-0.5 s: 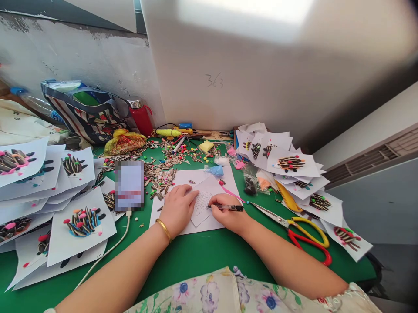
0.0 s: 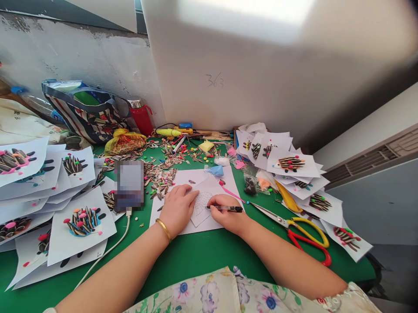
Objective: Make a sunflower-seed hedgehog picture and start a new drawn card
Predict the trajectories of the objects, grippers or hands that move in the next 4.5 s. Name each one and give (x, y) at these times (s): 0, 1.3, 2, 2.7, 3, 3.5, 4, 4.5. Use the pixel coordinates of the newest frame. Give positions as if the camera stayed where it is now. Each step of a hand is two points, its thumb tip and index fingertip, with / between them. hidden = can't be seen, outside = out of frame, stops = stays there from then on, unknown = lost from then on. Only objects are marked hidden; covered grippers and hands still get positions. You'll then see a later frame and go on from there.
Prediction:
black pen: (226, 208) (231, 200) (238, 204) (232, 188) stops
small white card with drawing: (204, 201) (204, 204) (210, 203) (203, 208) (199, 218) stops
small plastic bag of white clay: (222, 161) (222, 161) (222, 161) (218, 161) (209, 175) (203, 200) (206, 201) (204, 204)
left hand: (194, 199)/(199, 194) (191, 199)/(197, 184) (202, 219)/(204, 194) (196, 201)/(198, 192) (190, 194)/(192, 185) (197, 199)/(200, 195) (201, 204)/(202, 198) (199, 204)/(196, 206)
right hand: (213, 207)/(208, 207) (219, 195)/(213, 189) (237, 187)/(228, 181) (222, 162)/(221, 157) (212, 179)/(209, 170) (205, 206)/(203, 197) (209, 203)/(203, 197) (207, 205)/(201, 201)

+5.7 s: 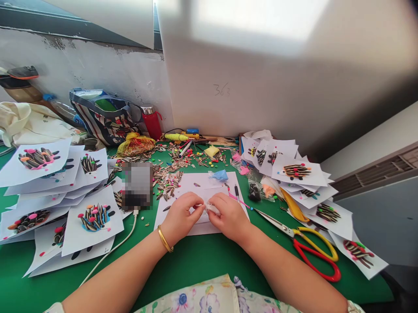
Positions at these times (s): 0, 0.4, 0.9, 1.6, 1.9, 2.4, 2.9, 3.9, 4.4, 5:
small plastic bag of white clay: (212, 209) (219, 197) (213, 205) (236, 179) (240, 180) stops
small piece of white clay: hidden hidden hidden (198, 196) (202, 203) (206, 202) hidden hidden hidden hidden
left hand: (203, 205)/(203, 209) (198, 195)/(197, 187) (204, 203)/(206, 201) (199, 194)/(194, 192) (204, 203)/(203, 200) (209, 200)/(208, 204) (213, 213)/(215, 214) (208, 206)/(212, 204) (205, 205)/(211, 217) (207, 206)/(211, 215)
right hand: (211, 210)/(208, 207) (218, 199)/(217, 196) (210, 207)/(209, 204) (236, 179)/(233, 169) (205, 207)/(198, 200) (201, 207)/(200, 194) (203, 213)/(205, 209) (206, 214)/(200, 198) (207, 213)/(201, 207) (209, 212)/(204, 207)

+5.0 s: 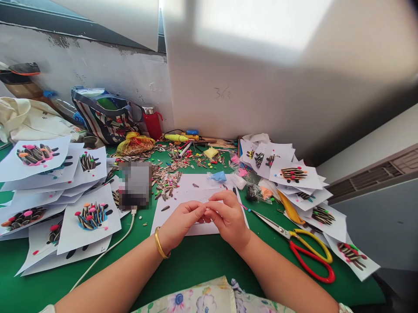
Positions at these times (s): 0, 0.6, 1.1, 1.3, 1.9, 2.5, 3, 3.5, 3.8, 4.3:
left hand: (206, 206)/(210, 216) (171, 184)/(199, 183) (165, 184)/(193, 181) (174, 185)/(201, 185) (168, 184)/(196, 181) (180, 186)/(208, 188) (205, 204)/(208, 208) (208, 207)/(210, 210) stops
right hand: (208, 211)/(203, 207) (186, 231)/(179, 217) (181, 253)/(176, 216) (182, 247)/(180, 209) (182, 251)/(177, 216) (196, 219)/(190, 214) (203, 210)/(202, 202) (208, 208)/(203, 203) (208, 208)/(204, 207) (205, 211)/(200, 205)

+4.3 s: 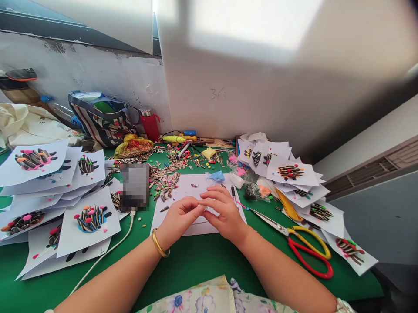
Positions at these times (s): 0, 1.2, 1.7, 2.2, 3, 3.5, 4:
left hand: (205, 208)/(206, 210) (203, 204)/(202, 207) (204, 205)/(205, 204) (202, 205)/(206, 201) (205, 205)/(206, 205) (203, 204)/(205, 207) (205, 206)/(203, 215)

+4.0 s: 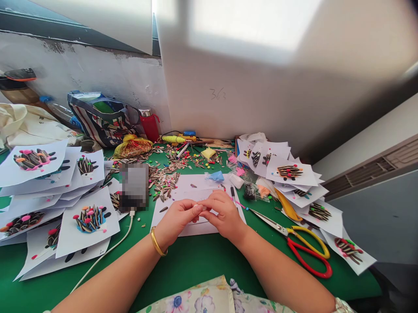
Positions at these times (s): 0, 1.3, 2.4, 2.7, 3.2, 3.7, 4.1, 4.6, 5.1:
small piece of white clay: hidden (204, 201) (195, 214) (197, 211) (195, 217) stops
left hand: (204, 206)/(203, 215) (204, 203)/(203, 200) (198, 214)/(194, 213) (199, 214)/(196, 208) (190, 225)/(193, 218) (190, 228)/(197, 217) stops
right hand: (200, 212)/(196, 206) (206, 203)/(206, 195) (206, 205)/(202, 201) (201, 212)/(197, 208) (198, 214)/(195, 212) (200, 208)/(195, 208) (207, 210)/(195, 208) stops

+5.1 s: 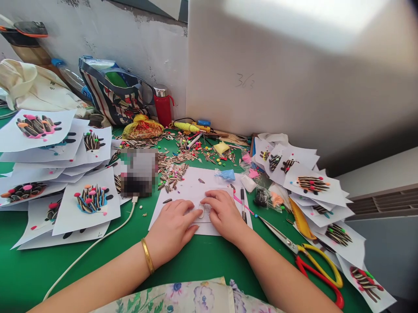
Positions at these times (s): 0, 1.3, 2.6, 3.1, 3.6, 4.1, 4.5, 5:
left hand: (194, 225)/(203, 214) (199, 226)/(203, 211) (199, 226)/(203, 209) (202, 224)/(201, 207) (201, 226)/(202, 206) (203, 227)/(205, 206) (201, 224)/(203, 206) (198, 224)/(204, 201)
right hand: (215, 210)/(201, 203) (217, 211)/(202, 206) (218, 210)/(203, 204) (217, 212)/(201, 206) (219, 210)/(203, 205) (218, 210)/(203, 204) (216, 214)/(201, 208) (243, 201)/(240, 197)

